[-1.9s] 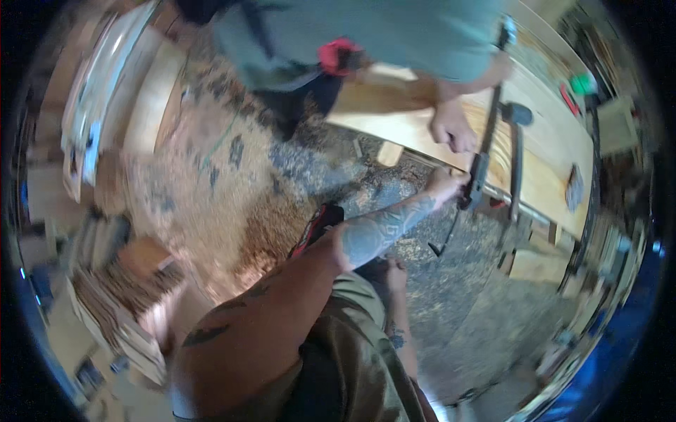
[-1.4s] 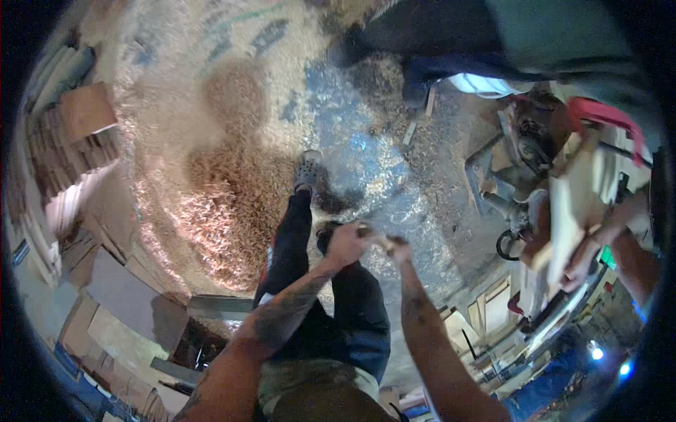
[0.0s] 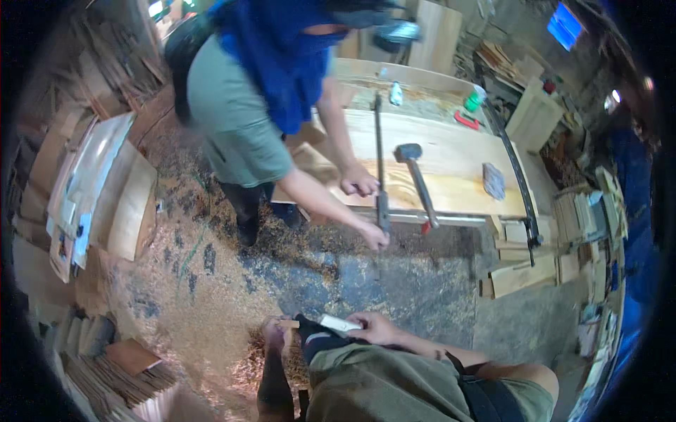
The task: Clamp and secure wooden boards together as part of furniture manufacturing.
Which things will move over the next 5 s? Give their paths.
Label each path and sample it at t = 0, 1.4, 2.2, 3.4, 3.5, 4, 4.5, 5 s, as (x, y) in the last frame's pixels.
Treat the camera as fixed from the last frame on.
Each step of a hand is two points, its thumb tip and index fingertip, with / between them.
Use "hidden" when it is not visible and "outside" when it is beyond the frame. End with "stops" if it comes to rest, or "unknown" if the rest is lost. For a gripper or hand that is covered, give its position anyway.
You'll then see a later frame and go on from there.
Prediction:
long dark metal bar clamp with crank handle: (380, 169) (382, 163) (370, 165) (391, 158) (392, 144) (373, 164) (375, 163) (377, 160)
small whitish wood block: (338, 324) (427, 158) (407, 148) (394, 121) (386, 124) (377, 127) hidden hidden
thin tan wood shim: (288, 324) (370, 263) hidden hidden hidden hidden hidden hidden
left hand: (281, 322)/(282, 320) (382, 256)/(368, 258) (378, 144)/(368, 149) (413, 200)/(406, 198) (400, 227)/(388, 229) (371, 268)/(366, 270) (375, 270)/(369, 272) (379, 269)/(373, 271)
right hand: (350, 335)/(345, 324) (434, 164)/(434, 162) (418, 149)/(417, 144) (398, 121)/(395, 117) (398, 124)/(394, 122) (392, 123)/(391, 126) (384, 122)/(383, 126) (376, 123)/(380, 128)

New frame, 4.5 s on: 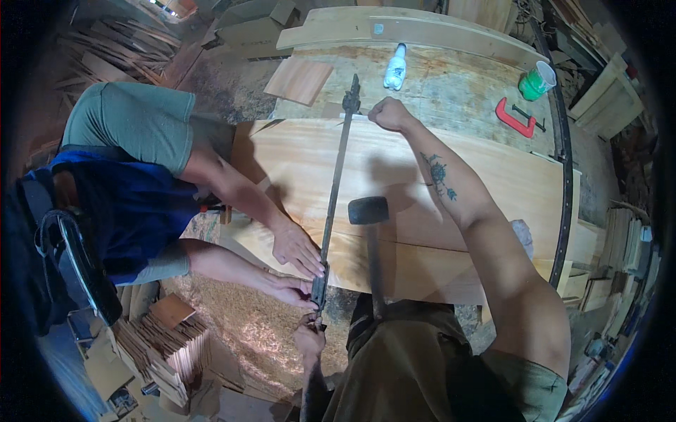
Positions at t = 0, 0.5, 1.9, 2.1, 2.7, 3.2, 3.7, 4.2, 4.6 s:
long dark metal bar clamp with crank handle: (333, 203) (332, 203) (333, 237) (333, 237) (343, 231) (342, 242) (319, 267) (350, 218) (335, 242)
thin tan wood shim: hidden hidden (296, 301) (299, 280) (345, 274) hidden hidden hidden (351, 259)
left hand: (320, 320)/(316, 318) (323, 321)/(318, 320) (285, 300)/(286, 294) (293, 292)/(291, 284) (328, 274)/(331, 266) (318, 302)/(323, 301) (339, 260)/(345, 260) (327, 290)/(336, 293) (326, 252)/(332, 251)
right hand: (370, 116)/(372, 118) (358, 117)/(370, 119) (418, 306)/(414, 303) (385, 324)/(384, 319) (324, 322)/(331, 321) (332, 336)/(338, 332) (315, 346)/(331, 342) (346, 320)/(348, 315) (335, 343)/(353, 334)

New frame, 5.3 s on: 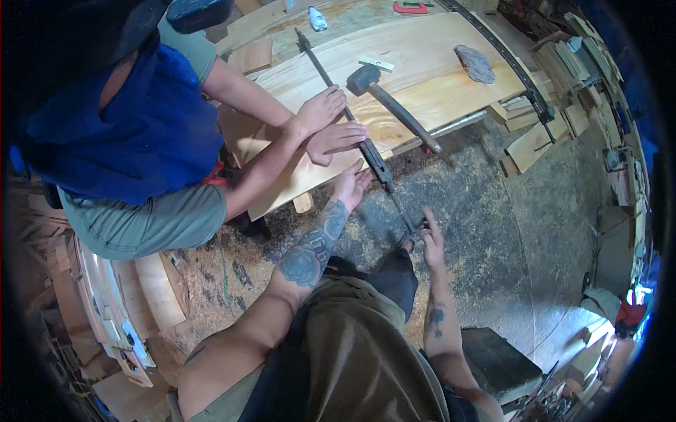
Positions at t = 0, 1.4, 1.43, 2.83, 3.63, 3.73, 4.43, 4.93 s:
right hand: (419, 240)/(423, 216) (419, 243)/(401, 226) (432, 240)/(417, 218) (409, 236)/(398, 231) (424, 228)/(428, 210) (416, 230)/(431, 210) (426, 237)/(425, 241) (407, 230)/(410, 227)

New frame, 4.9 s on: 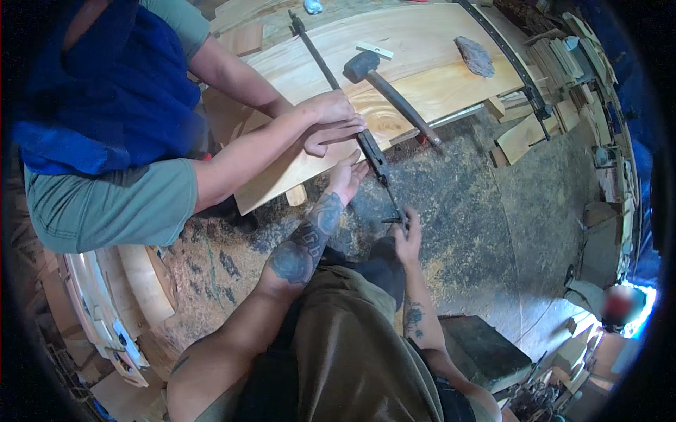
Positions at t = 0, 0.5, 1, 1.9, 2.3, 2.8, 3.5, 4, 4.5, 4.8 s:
right hand: (400, 221)/(403, 218) (411, 229)/(426, 222) (427, 225)/(406, 218) (414, 215)/(409, 199) (408, 217)/(384, 218) (387, 222)/(389, 214) (387, 238)/(396, 214) (395, 213)/(406, 215) (398, 204)/(395, 212) (406, 201)/(389, 217)

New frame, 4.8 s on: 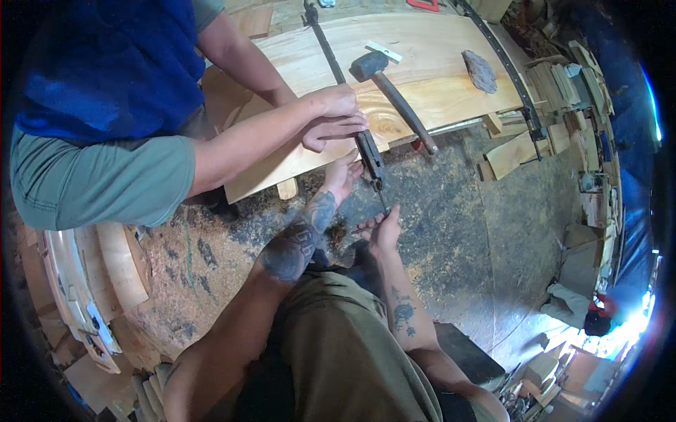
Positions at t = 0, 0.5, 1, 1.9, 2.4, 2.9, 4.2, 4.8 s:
left hand: (355, 151)/(356, 152) (371, 195)/(393, 208) (381, 169)/(395, 160) (366, 171)/(373, 169) (364, 177)/(372, 173) (372, 187)/(384, 175) (364, 189)/(373, 177) (368, 188)/(374, 175)
right hand: (400, 207)/(381, 220) (385, 224)/(398, 208) (352, 239)/(363, 235) (354, 234)/(363, 233) (374, 215)/(383, 205) (399, 228)/(396, 227) (371, 224)/(383, 217) (386, 215)/(375, 219)

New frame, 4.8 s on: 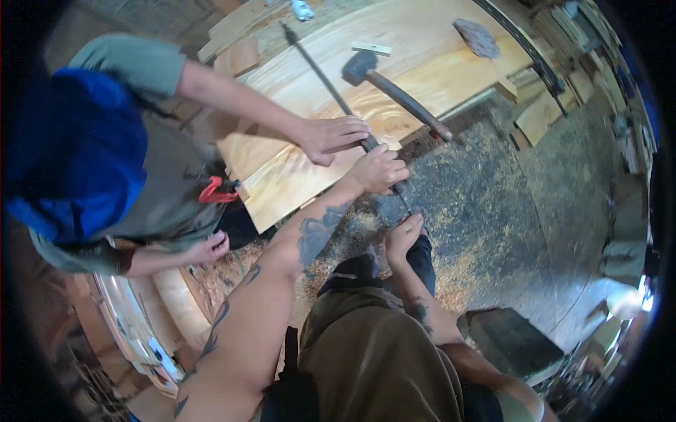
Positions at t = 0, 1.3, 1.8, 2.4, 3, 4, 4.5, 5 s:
long dark metal bar clamp with crank handle: (351, 116) (354, 118) (356, 109) (351, 112) (351, 116) (354, 71) stops
black rubber mallet: (390, 89) (390, 89) (390, 89) (390, 89) (390, 89) (439, 48) (481, 5) outside
left hand: (392, 191)/(395, 178) (391, 194)/(395, 183) (381, 194)/(386, 181) (376, 198)/(383, 185) (392, 198)/(391, 194) (416, 84)/(399, 89) (447, 56)/(431, 55) outside
right hand: (417, 215)/(408, 221) (408, 218)/(403, 227) (441, 222)/(440, 222) (517, 200)/(514, 205) (471, 69)/(469, 67) (501, 82)/(499, 84) (525, 84)/(523, 86) (545, 238)/(544, 242)

